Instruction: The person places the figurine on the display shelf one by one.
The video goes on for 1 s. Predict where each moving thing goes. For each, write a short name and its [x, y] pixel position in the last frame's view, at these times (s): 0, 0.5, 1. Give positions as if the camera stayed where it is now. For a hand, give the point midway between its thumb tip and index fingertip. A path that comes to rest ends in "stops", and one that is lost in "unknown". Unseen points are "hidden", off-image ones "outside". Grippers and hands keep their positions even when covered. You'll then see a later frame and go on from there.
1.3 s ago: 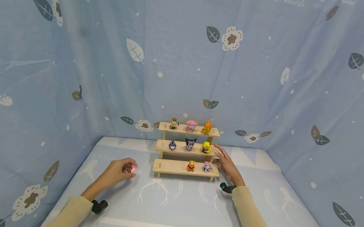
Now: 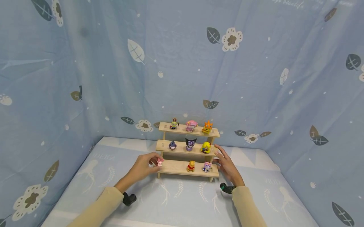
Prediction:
small pink and white figurine: [160, 162] [168, 162] [172, 161]
left hand: [160, 165] [168, 164] [172, 164]

